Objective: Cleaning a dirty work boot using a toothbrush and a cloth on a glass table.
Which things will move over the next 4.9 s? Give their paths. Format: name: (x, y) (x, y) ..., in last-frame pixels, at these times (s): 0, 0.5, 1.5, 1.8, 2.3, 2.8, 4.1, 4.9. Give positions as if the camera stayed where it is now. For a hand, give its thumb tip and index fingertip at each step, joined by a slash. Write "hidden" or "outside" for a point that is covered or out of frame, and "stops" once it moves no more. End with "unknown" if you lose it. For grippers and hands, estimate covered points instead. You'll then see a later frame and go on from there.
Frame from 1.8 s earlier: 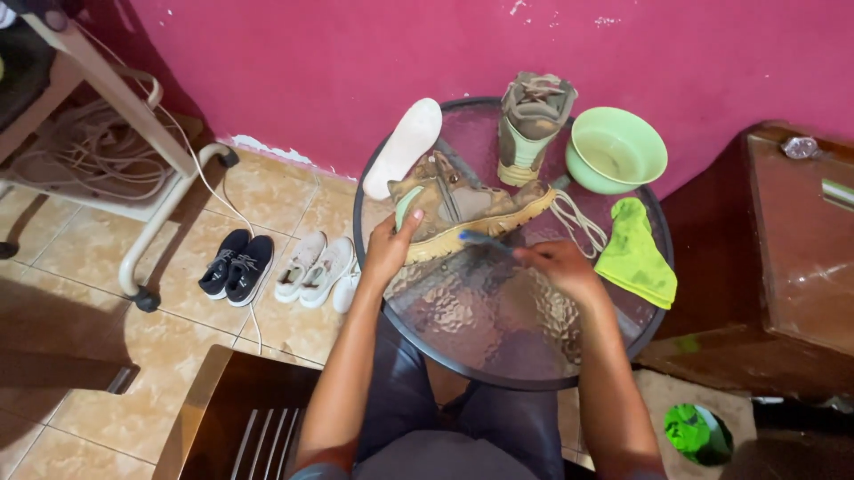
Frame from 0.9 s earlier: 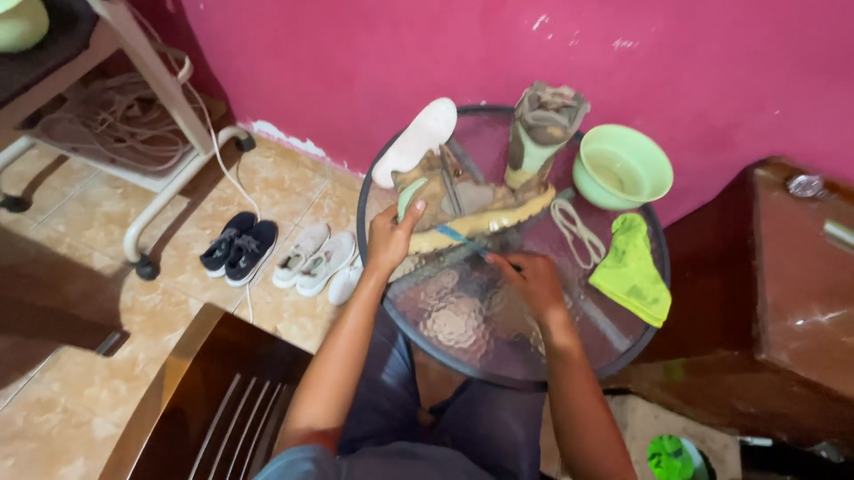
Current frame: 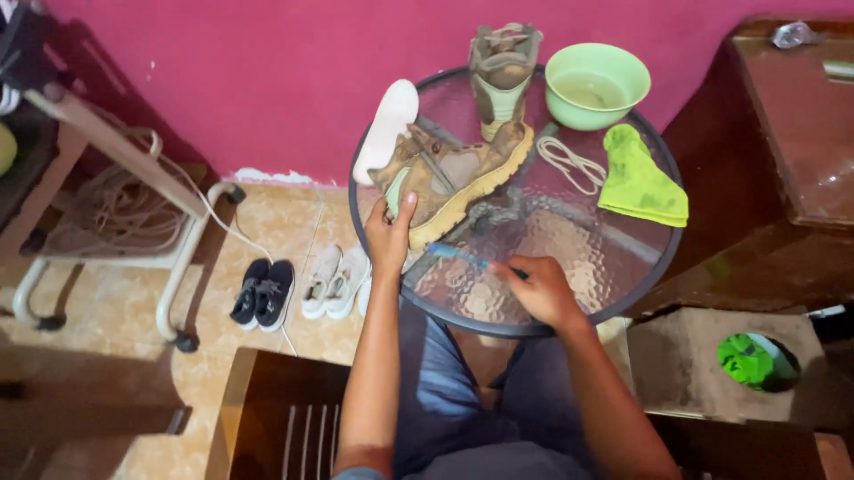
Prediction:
blue toothbrush: (474, 260) (458, 263) (482, 247) (460, 270) (468, 255) (466, 252) (472, 262) (468, 235)
left hand: (415, 192)/(400, 191) (418, 195)/(405, 193) (419, 199)/(406, 201) (422, 201)/(405, 201) (429, 205)/(407, 203) (424, 206)/(402, 209) (423, 207)/(405, 215) (418, 201)/(404, 210)
right hand: (493, 266)/(503, 281) (475, 273)/(486, 280) (499, 270)/(510, 282) (480, 280)/(496, 291) (486, 261)/(505, 271) (482, 255)/(508, 271) (492, 259)/(506, 263) (487, 235)/(503, 246)

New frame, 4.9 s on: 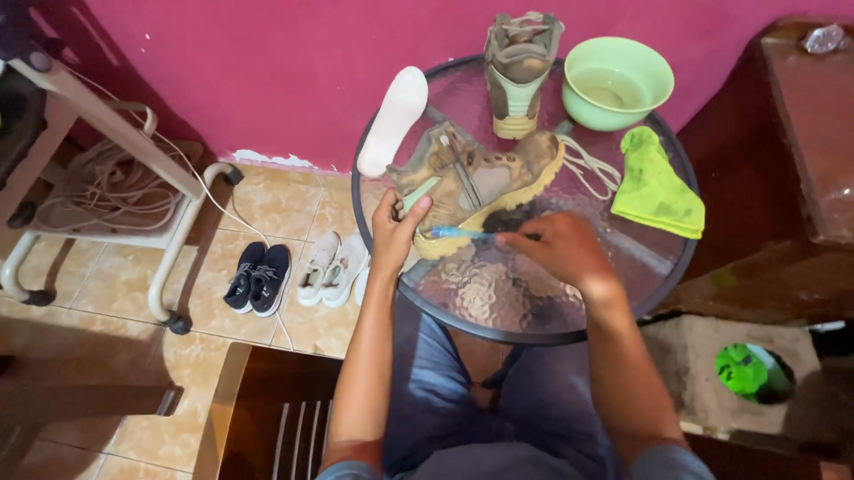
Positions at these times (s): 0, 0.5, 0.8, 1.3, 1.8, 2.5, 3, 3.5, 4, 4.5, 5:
blue toothbrush: (480, 236) (486, 259) (494, 240) (514, 220) (488, 223) (515, 196) (503, 212) (479, 218) (499, 205) (511, 211) (500, 212)
right hand: (501, 237)/(516, 249) (501, 260)/(519, 262) (510, 244)/(519, 255) (527, 218)/(544, 220) (504, 228)/(530, 216) (534, 198)/(551, 194) (516, 218)/(538, 221) (498, 224)/(516, 227) (511, 209)/(532, 221) (523, 219)/(542, 219) (517, 217)/(534, 209)

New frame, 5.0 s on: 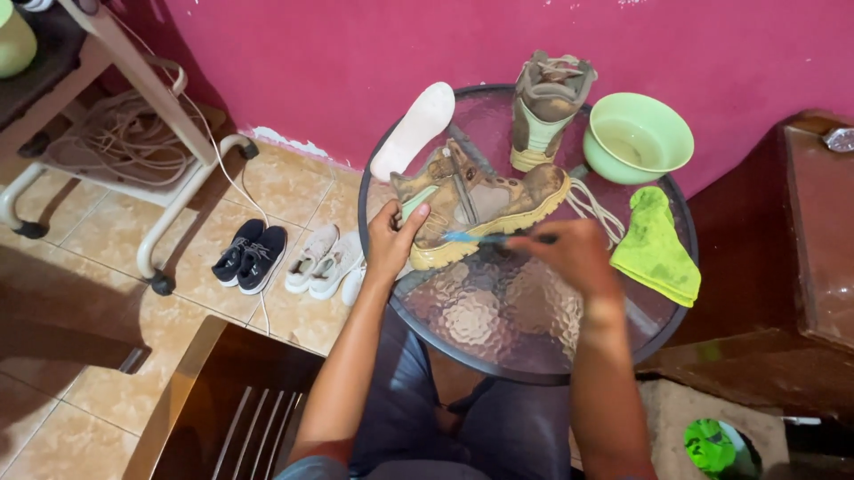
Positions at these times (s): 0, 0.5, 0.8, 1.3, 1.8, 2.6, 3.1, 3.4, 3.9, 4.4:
blue toothbrush: (492, 239) (469, 256) (471, 259) (491, 252) (512, 231) (521, 212) (517, 222) (517, 228) (534, 219) (545, 216)
left hand: (423, 207)/(411, 219) (429, 216)/(412, 220) (434, 221)/(416, 221) (434, 217)/(412, 217) (426, 208)/(411, 214) (422, 205)/(410, 216) (421, 207)/(409, 216) (414, 204)/(408, 215) (423, 208)/(413, 212) (431, 210)/(418, 202)
right hand: (508, 247)/(526, 242) (482, 264)/(502, 261) (481, 269)/(501, 264) (505, 258)/(524, 253) (526, 239)/(543, 237) (534, 224)/(547, 238) (529, 230)/(545, 241) (538, 240)/(552, 249) (546, 228)/(559, 238) (558, 221)/(571, 231)

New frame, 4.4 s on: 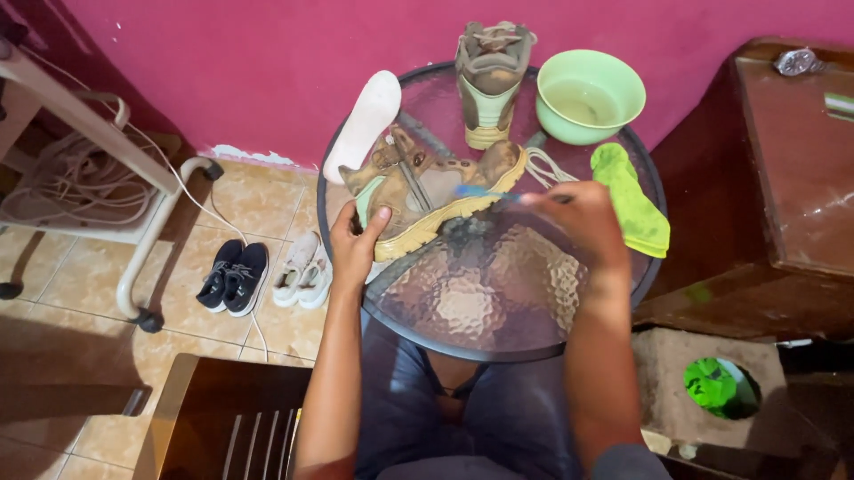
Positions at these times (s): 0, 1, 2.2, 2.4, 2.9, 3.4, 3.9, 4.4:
tan work boot without laces: (430, 188) (400, 186) (399, 185) (401, 183) (401, 184) (400, 184) (409, 187) (425, 192)
blue toothbrush: (506, 196) (506, 179) (514, 176) (504, 185) (491, 195) (485, 180) (477, 184) (477, 191)
left hand: (390, 209)/(377, 202) (357, 203)/(330, 186) (359, 205)/(328, 187) (359, 205)/(329, 187) (362, 203)/(329, 186) (362, 204)/(332, 187) (375, 210)/(339, 186) (396, 221)/(357, 186)
right hand: (520, 200)/(534, 207) (529, 199)/(539, 219) (525, 200)/(539, 222) (522, 202)/(534, 220) (513, 210)/(528, 226) (499, 204)/(519, 223) (491, 203)/(511, 222) (491, 207)/(511, 229)

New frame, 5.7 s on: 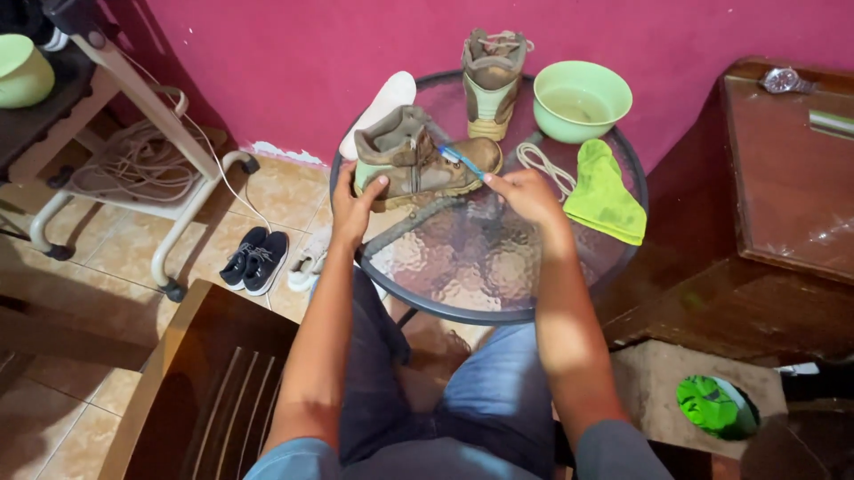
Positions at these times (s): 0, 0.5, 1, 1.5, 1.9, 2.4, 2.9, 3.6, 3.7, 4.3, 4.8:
tan work boot without laces: (422, 165) (421, 164) (424, 166) (426, 168) (426, 168) (426, 168) (425, 170) (421, 162) (421, 160) (417, 155) (407, 146)
blue toothbrush: (471, 167) (470, 169) (465, 172) (466, 169) (469, 164) (474, 164) (472, 166) (466, 171) (441, 179) (449, 173) (467, 143)
left hand: (382, 175)/(363, 159) (387, 176)/(364, 160) (393, 180)/(367, 161) (429, 316)/(406, 312) (518, 370)/(491, 364) (441, 411)/(453, 396) (414, 207)/(364, 141) (400, 161)/(377, 151) (396, 157)/(373, 149) (391, 146)/(369, 145) (373, 151)/(348, 138)
right hand: (485, 178)/(498, 202) (484, 180)/(496, 204) (472, 191)/(487, 196) (480, 184)/(494, 206) (481, 182)/(490, 206) (482, 177)/(492, 198) (483, 180)/(486, 198) (475, 196)/(479, 178) (456, 199)/(456, 186) (464, 200)/(462, 194) (483, 166)/(487, 160)

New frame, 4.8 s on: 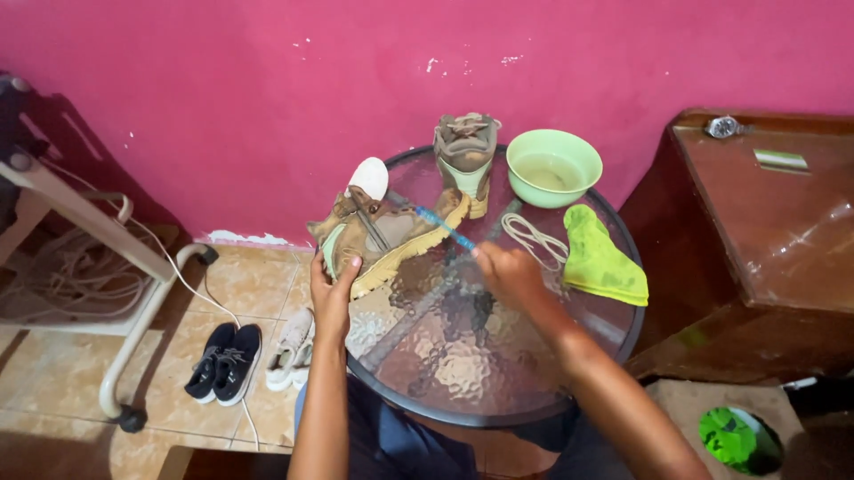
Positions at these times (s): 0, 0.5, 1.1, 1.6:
blue toothbrush: (454, 233) (480, 238) (471, 255) (503, 236)
right hand: (475, 255)/(477, 247) (495, 267)/(501, 275) (491, 275)/(493, 275) (516, 255)/(519, 255)

